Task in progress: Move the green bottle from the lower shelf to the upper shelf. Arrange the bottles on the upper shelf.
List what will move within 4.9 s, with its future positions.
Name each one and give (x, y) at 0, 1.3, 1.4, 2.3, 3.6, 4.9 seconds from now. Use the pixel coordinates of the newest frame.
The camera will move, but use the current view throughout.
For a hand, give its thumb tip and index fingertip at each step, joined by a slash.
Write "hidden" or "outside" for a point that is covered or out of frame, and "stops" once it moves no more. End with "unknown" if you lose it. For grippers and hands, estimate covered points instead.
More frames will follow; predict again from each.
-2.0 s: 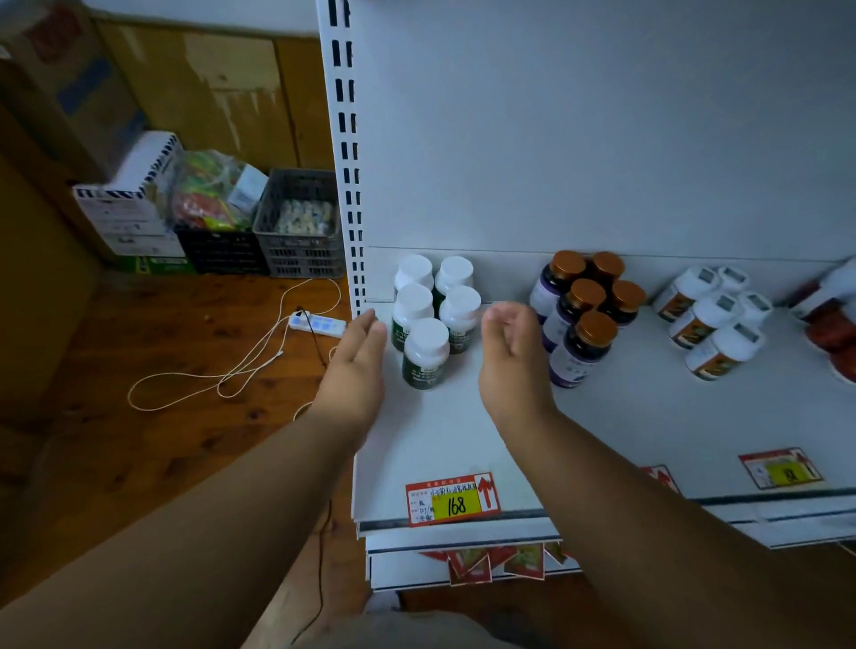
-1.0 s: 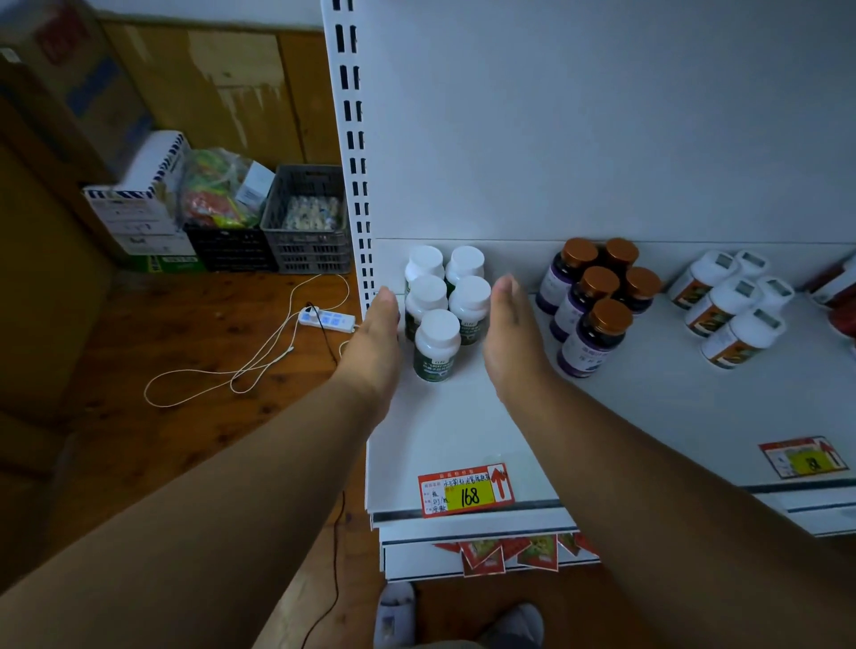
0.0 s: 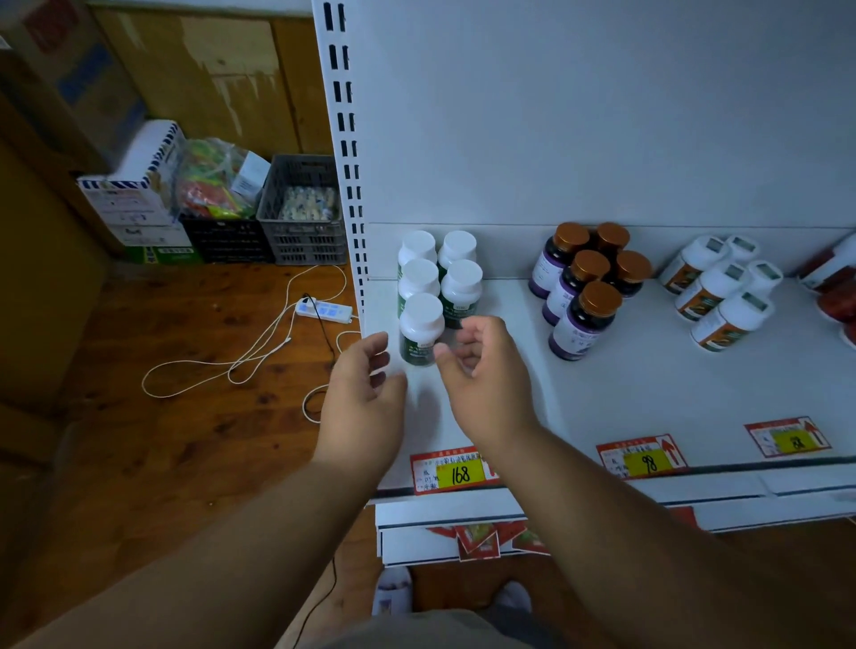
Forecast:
left hand: (397, 369)/(383, 328) (568, 260)/(585, 277) (567, 261)/(586, 279) (577, 349)/(596, 316) (588, 374)/(587, 337) (734, 312)/(709, 289)
right hand: (436, 346)/(457, 325) (646, 252)/(610, 264) (646, 250)/(608, 262) (591, 341)/(605, 317) (611, 357)/(605, 320) (795, 321)/(786, 317)

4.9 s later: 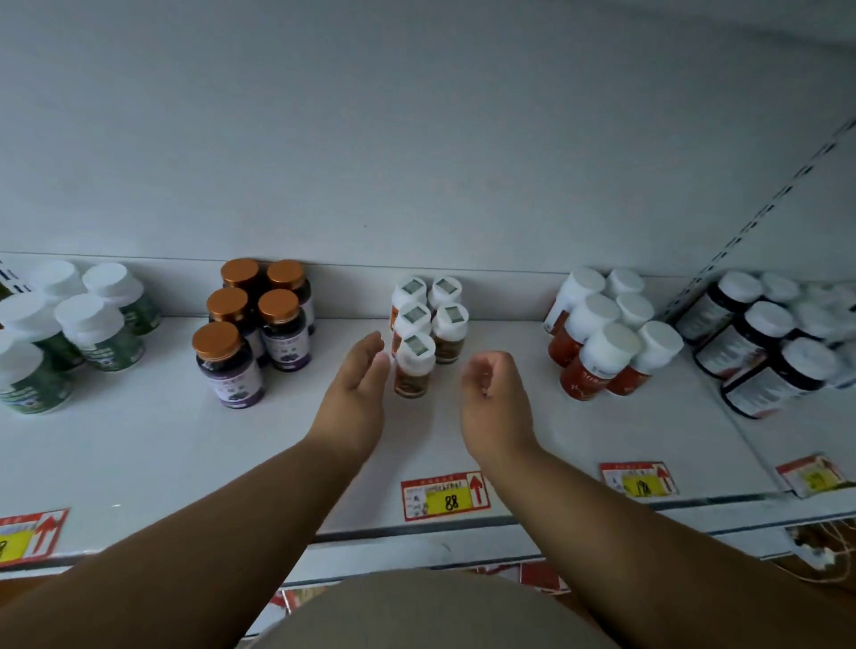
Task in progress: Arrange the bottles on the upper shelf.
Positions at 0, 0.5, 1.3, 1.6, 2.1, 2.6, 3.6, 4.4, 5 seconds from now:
left hand: (382, 354)/(380, 330) (396, 299)/(412, 307) (385, 377)/(404, 347) (387, 379)/(407, 351) (414, 415)/(416, 383) (547, 443)/(548, 409) (593, 304)/(601, 320) (597, 294)/(598, 312) (578, 321)/(560, 312)
right hand: (465, 364)/(468, 359) (455, 294)/(451, 285) (422, 376)/(427, 361) (423, 378)/(428, 360) (459, 397)/(464, 365) (591, 422)/(593, 396) (663, 287)/(606, 298) (661, 295)/(599, 301) (674, 307)/(622, 311)

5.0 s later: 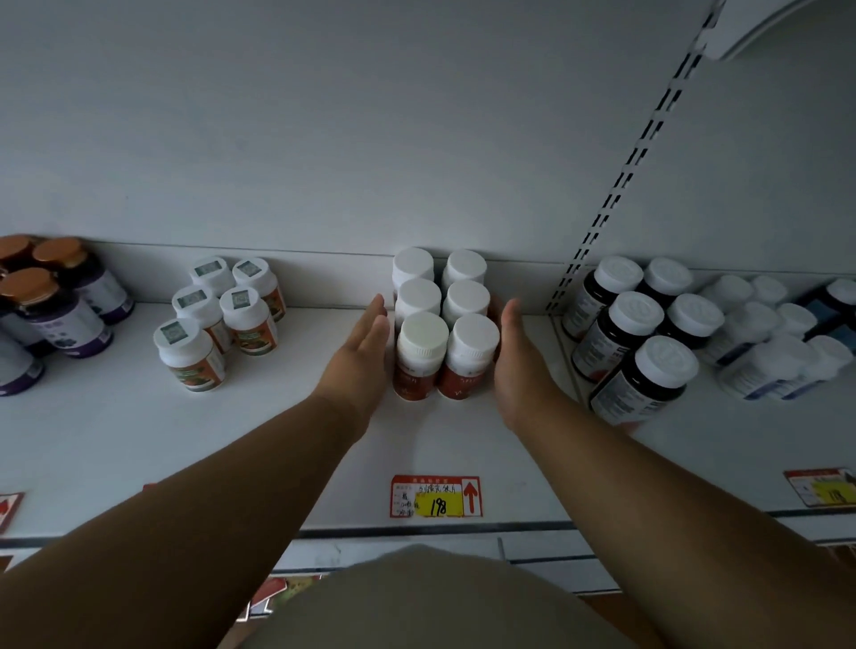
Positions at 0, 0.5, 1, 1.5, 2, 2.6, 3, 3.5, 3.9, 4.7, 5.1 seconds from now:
left hand: (384, 312)/(386, 302) (426, 392)/(395, 354) (433, 386)/(394, 353) (451, 484)/(423, 434) (586, 510)/(560, 458) (562, 421)/(554, 400) (368, 345)/(363, 331) (404, 296)/(415, 307) (407, 297)/(416, 293) (400, 291)/(403, 287) (397, 291)/(405, 287)
right hand: (510, 297)/(472, 303) (449, 384)/(474, 348) (451, 381)/(475, 348) (480, 423)/(522, 380) (596, 477)/(617, 436) (598, 412)/(578, 379) (538, 309)/(516, 310) (500, 278)/(443, 299) (490, 269)/(439, 293) (463, 275)/(440, 299) (466, 271)/(442, 298)

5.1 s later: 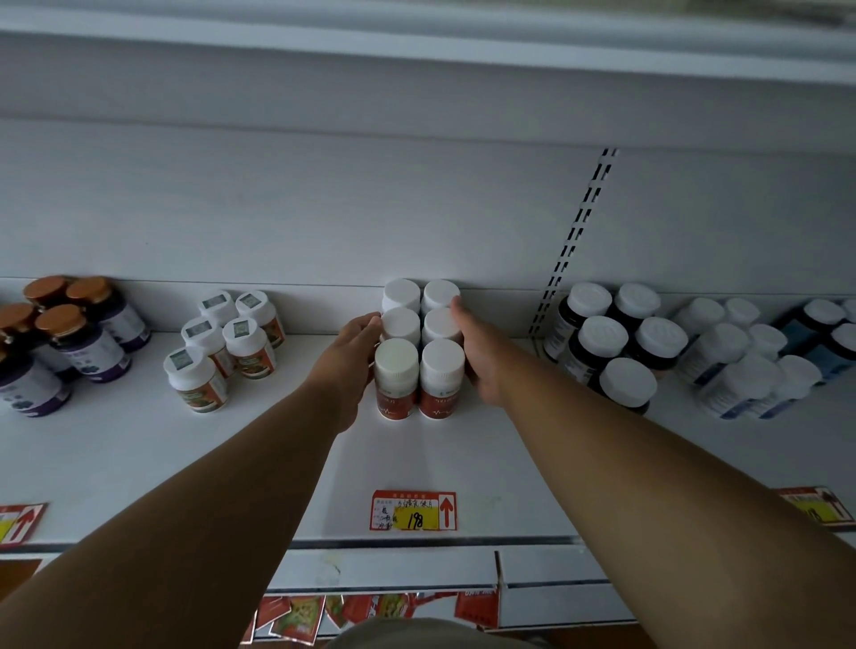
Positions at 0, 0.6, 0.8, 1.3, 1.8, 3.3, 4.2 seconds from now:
left hand: (380, 319)/(390, 315) (359, 341)/(354, 316) (395, 394)/(397, 356) (623, 439)/(616, 402) (595, 371)/(570, 350) (586, 425)/(585, 398) (700, 481)/(698, 455)
right hand: (445, 300)/(426, 324) (490, 317)/(481, 327) (506, 356)/(500, 347) (694, 424)/(629, 399) (713, 362)/(690, 352) (648, 414)/(643, 402) (692, 433)/(702, 415)

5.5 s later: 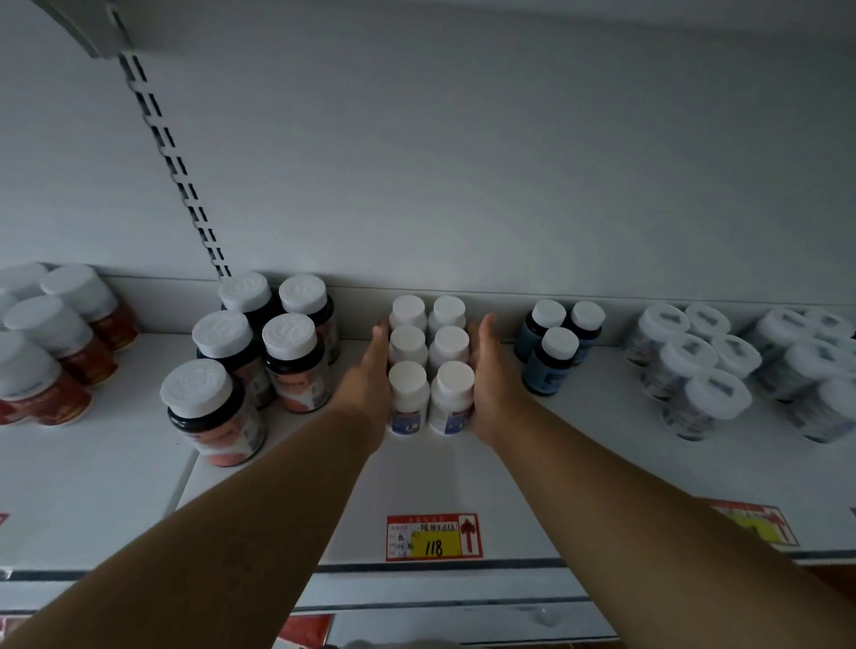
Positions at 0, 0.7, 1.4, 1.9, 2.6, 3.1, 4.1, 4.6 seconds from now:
left hand: (389, 320)/(410, 342) (409, 427)/(390, 387) (453, 484)/(436, 449) (553, 468)/(537, 432) (566, 376)/(540, 335) (582, 426)/(524, 371) (687, 373)/(679, 359) (672, 341)/(664, 326)
right hand: (479, 313)/(434, 328) (433, 420)/(463, 378) (475, 436)/(502, 394) (576, 422)/(594, 402) (581, 353)/(591, 344) (593, 384)/(609, 364) (773, 362)/(755, 354) (731, 335)/(709, 328)

